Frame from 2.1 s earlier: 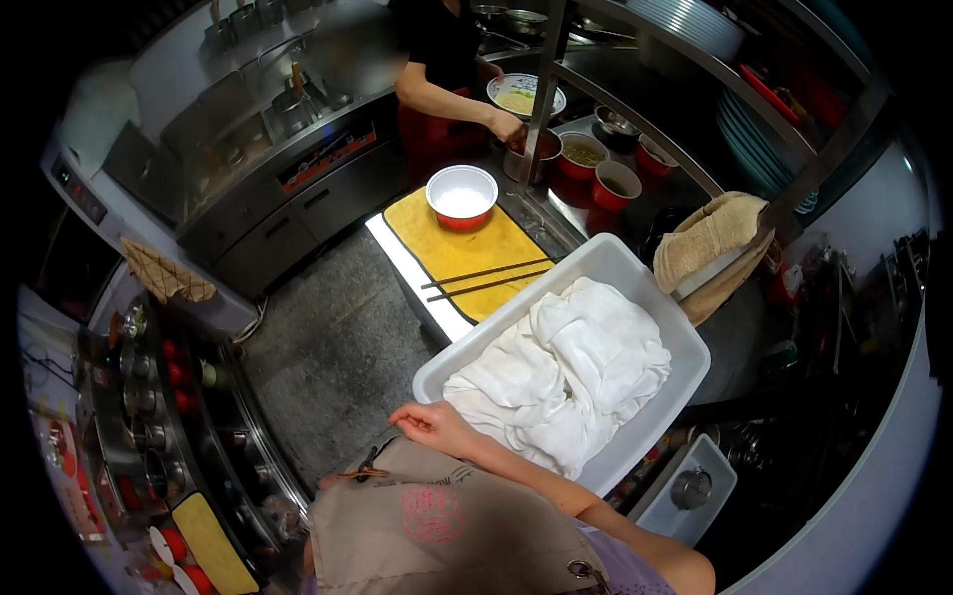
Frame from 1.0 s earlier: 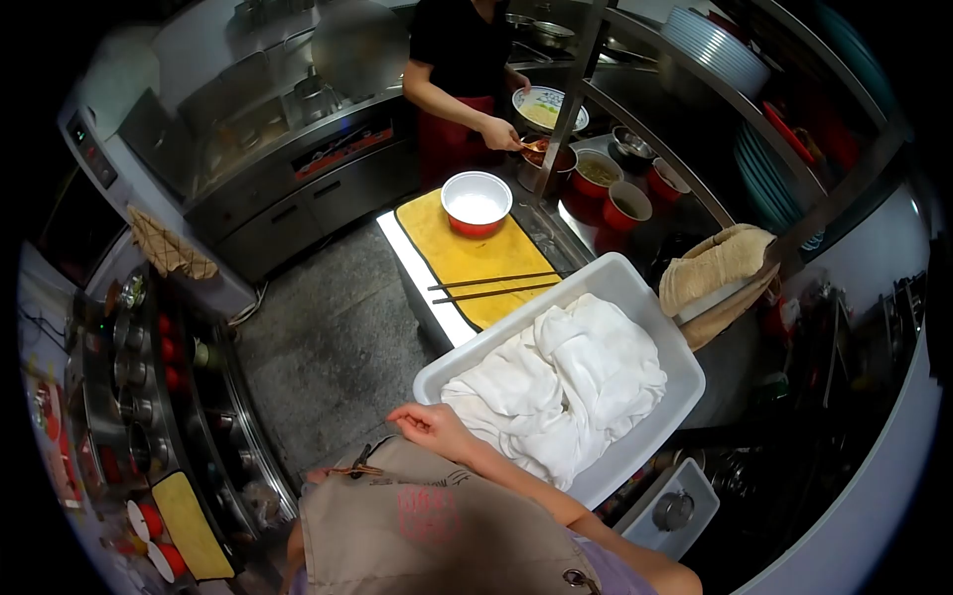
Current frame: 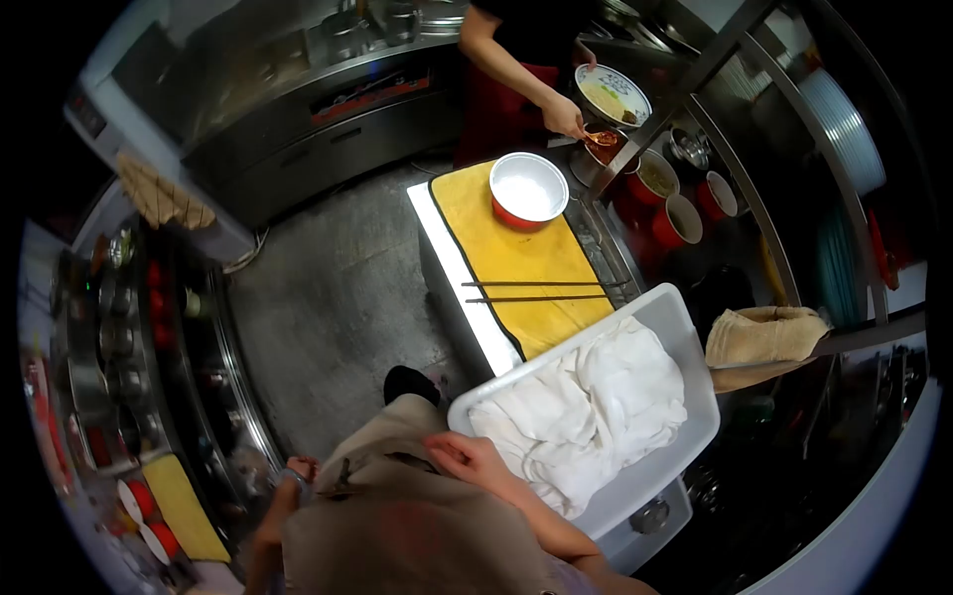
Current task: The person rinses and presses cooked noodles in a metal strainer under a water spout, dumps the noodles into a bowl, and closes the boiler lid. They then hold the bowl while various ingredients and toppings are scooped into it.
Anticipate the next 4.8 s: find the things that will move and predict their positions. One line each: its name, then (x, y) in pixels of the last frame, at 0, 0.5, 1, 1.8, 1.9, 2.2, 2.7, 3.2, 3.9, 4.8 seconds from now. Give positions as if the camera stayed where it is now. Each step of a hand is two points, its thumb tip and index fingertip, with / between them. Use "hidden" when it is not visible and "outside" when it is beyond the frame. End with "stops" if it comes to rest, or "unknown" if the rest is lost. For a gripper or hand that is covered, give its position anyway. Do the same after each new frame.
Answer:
small sauce spoon: (599, 138) (599, 138) (605, 134) (613, 152) (610, 147) (611, 148) (598, 140) (585, 126) (600, 139) (592, 139)
left hand: (306, 456)/(314, 453) (312, 288)/(317, 294) (398, 164)/(402, 173) (578, 125)/(586, 134) (589, 104)/(596, 111) (580, 137)/(578, 137) (577, 137)/(573, 133) (571, 135)/(570, 131) (567, 142)/(565, 138) (568, 133)/(567, 128)
right hand: (438, 449)/(430, 440) (582, 153)/(579, 158) (593, 133)/(585, 135) (602, 155)/(596, 160) (603, 152)/(599, 158) (606, 154)/(613, 158) (599, 145)/(602, 145) (593, 138)/(598, 141) (599, 147)/(603, 146) (594, 147)/(598, 146)

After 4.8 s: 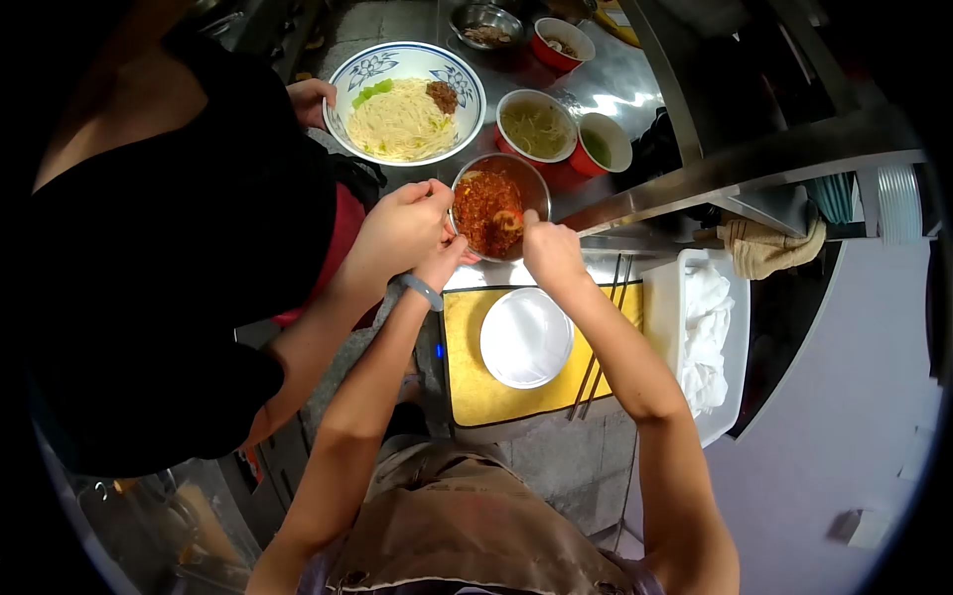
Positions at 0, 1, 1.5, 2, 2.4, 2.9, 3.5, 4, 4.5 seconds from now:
small sauce spoon: (512, 222) (484, 229) (483, 233) (491, 238) (499, 236) (502, 236) (463, 155) (405, 113) (390, 121)
steel pot of chili sauce: (499, 207) (496, 209) (495, 212) (493, 212) (490, 213) (484, 213) (476, 217) (472, 220) (494, 211)
left hand: (465, 232)/(455, 227) (459, 230)/(460, 230) (457, 232)/(450, 225) (454, 233)/(447, 227) (451, 232)/(442, 228) (444, 236)/(434, 234) stops
right hand: (532, 234)/(532, 226) (508, 234)/(513, 230) (499, 237)/(505, 238) (513, 239)/(508, 246) (525, 249)/(517, 253) (532, 258)/(522, 253) (515, 175)/(504, 180) (424, 121)/(426, 120) (401, 145)/(399, 127)

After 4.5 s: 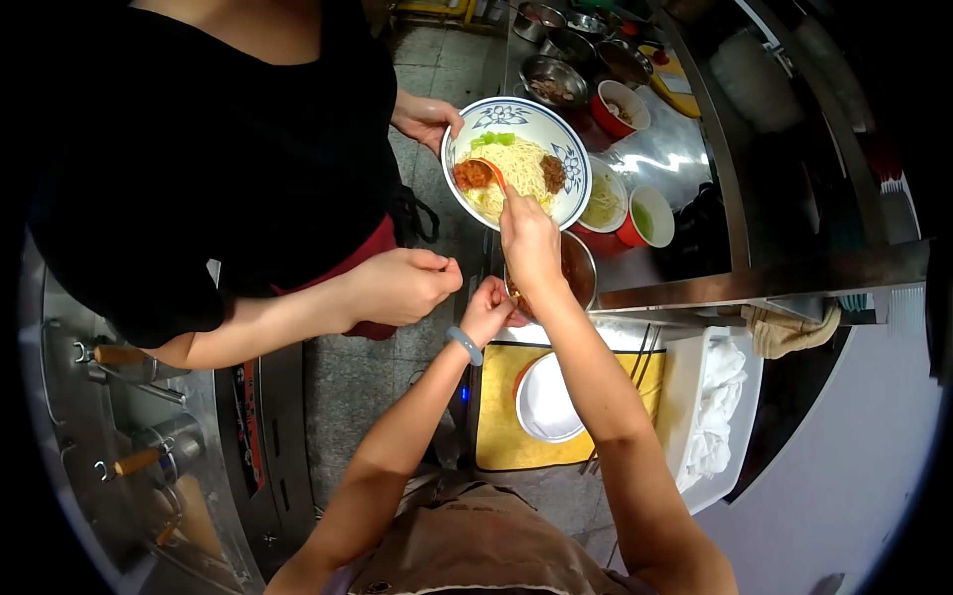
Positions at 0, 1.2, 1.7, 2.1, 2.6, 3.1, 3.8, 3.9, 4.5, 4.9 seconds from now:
small sauce spoon: (488, 173) (563, 279) (552, 295) (552, 295) hidden hidden hidden hidden hidden hidden
left hand: (514, 294)/(508, 288) (516, 292)/(508, 287) (514, 293)/(508, 288) (408, 452)/(409, 456) (486, 556)/(488, 554) (553, 589)/(557, 588) (594, 594)/(595, 590) outside/(599, 594) (594, 571)/(591, 569) (576, 589)/(574, 585)
right hand: (509, 203)/(510, 186) (597, 308)/(591, 300) (608, 348)/(620, 335) (650, 461)/(647, 459) (649, 503)/(655, 504) (651, 508)/(655, 512) (640, 532)/(639, 517) (639, 529)/(636, 516) (632, 507)/(637, 505) (629, 514)/(647, 504)

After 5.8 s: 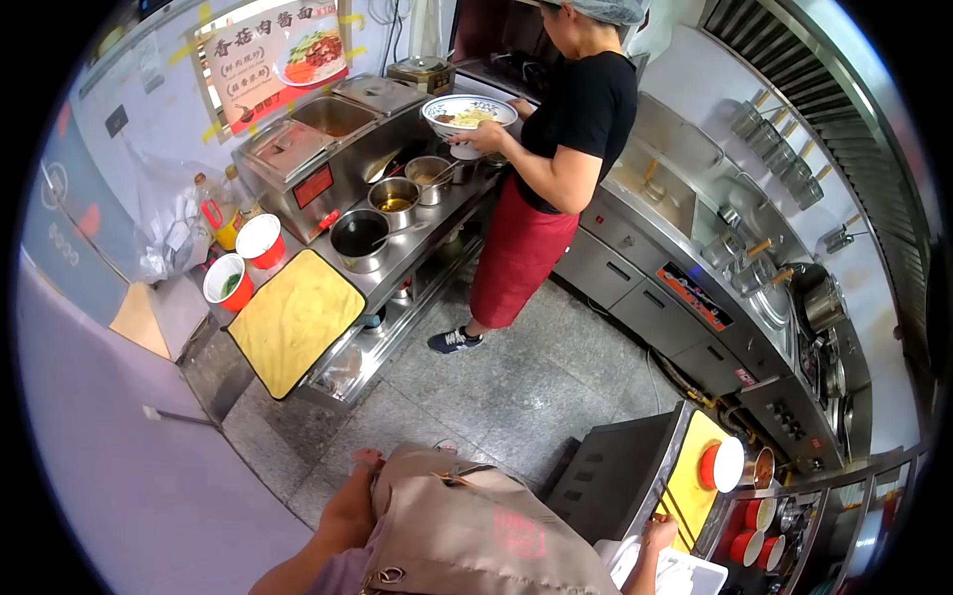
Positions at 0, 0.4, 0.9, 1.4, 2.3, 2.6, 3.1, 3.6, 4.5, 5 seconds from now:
right hand: (660, 517)/(657, 520) (665, 500)/(658, 523) (668, 499)/(658, 523) (663, 502)/(657, 520) (663, 503)/(658, 524) (663, 504)/(658, 524) (663, 504)/(659, 524) (663, 504)/(659, 523) (661, 510)/(660, 522) (659, 518)/(657, 519)

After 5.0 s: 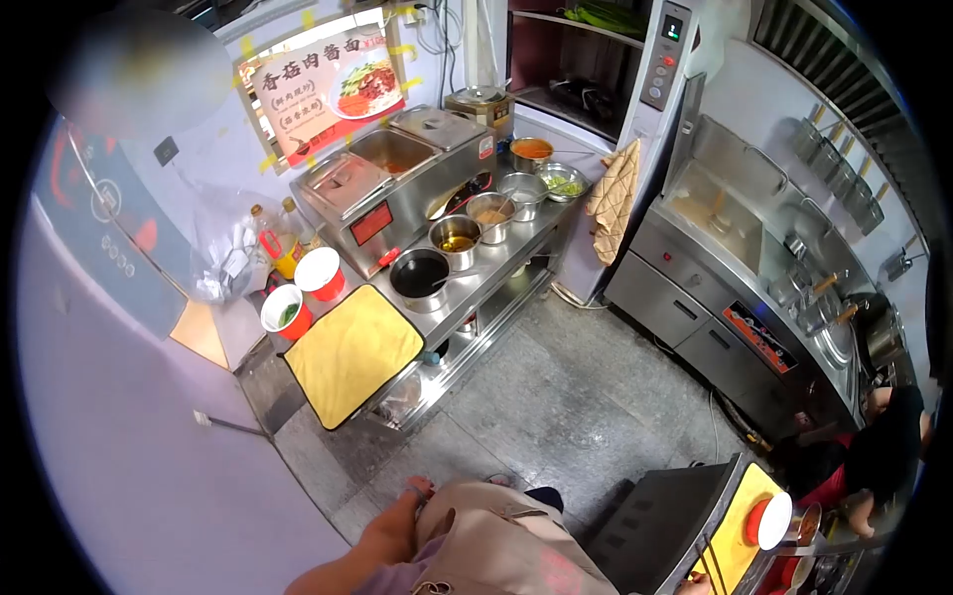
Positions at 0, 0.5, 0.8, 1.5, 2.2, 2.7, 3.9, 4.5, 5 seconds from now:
wood-handled metal strainer: (791, 290) (791, 290) (791, 290) (791, 290) (801, 274) (835, 303) (826, 297) stops
wood-handled metal strainer: (817, 314) (817, 314) (817, 314) (817, 314) (867, 350) (860, 372) stops
left hand: (433, 477)/(435, 480) (454, 463)/(449, 468) (507, 409)/(507, 416) (805, 284)/(809, 273) (824, 284)/(824, 280) (851, 311)/(851, 309) (663, 272)/(668, 278) (642, 262)/(648, 276) (638, 284)/(643, 294)
right hand: (694, 576)/(692, 576) (697, 568)/(685, 586) (703, 527)/(701, 528) (847, 318)/(859, 331) (883, 345)/(881, 349) (878, 368)/(876, 373) (785, 301)/(784, 307) (724, 180)/(720, 183) (757, 173)/(756, 174)

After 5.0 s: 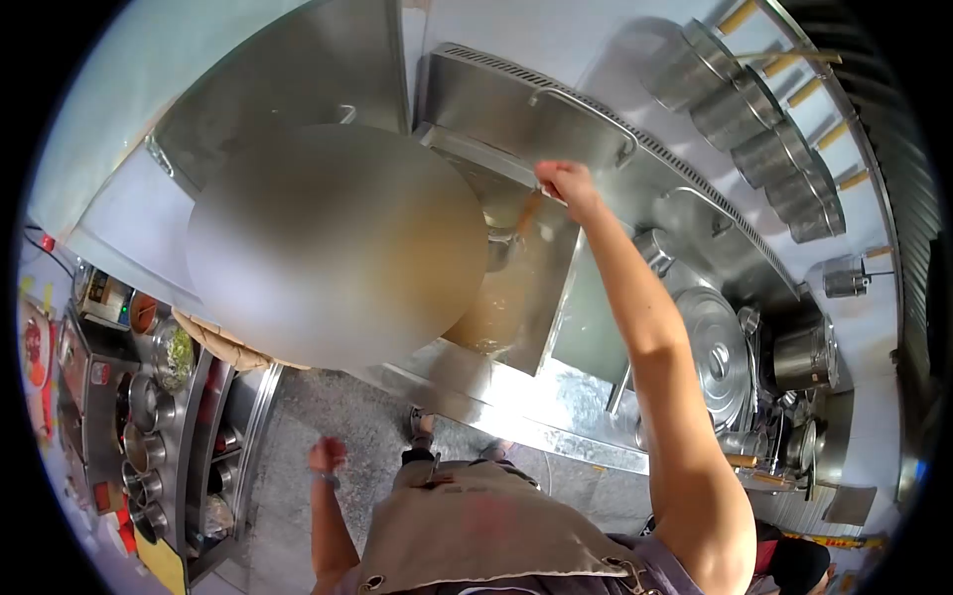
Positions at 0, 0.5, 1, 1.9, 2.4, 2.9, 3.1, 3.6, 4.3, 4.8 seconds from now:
metal strainer with noodles: (497, 248) (544, 293) (548, 311) (522, 295) (502, 300) (481, 306) (473, 308) (489, 296) (592, 292) (613, 311)
left hand: (319, 432)/(335, 436) (359, 416)/(369, 417) (369, 457)/(376, 459) unknown
right hand: (538, 167)/(536, 168) (587, 195)/(578, 187) (610, 235)/(601, 232) (581, 226)/(581, 229) unknown

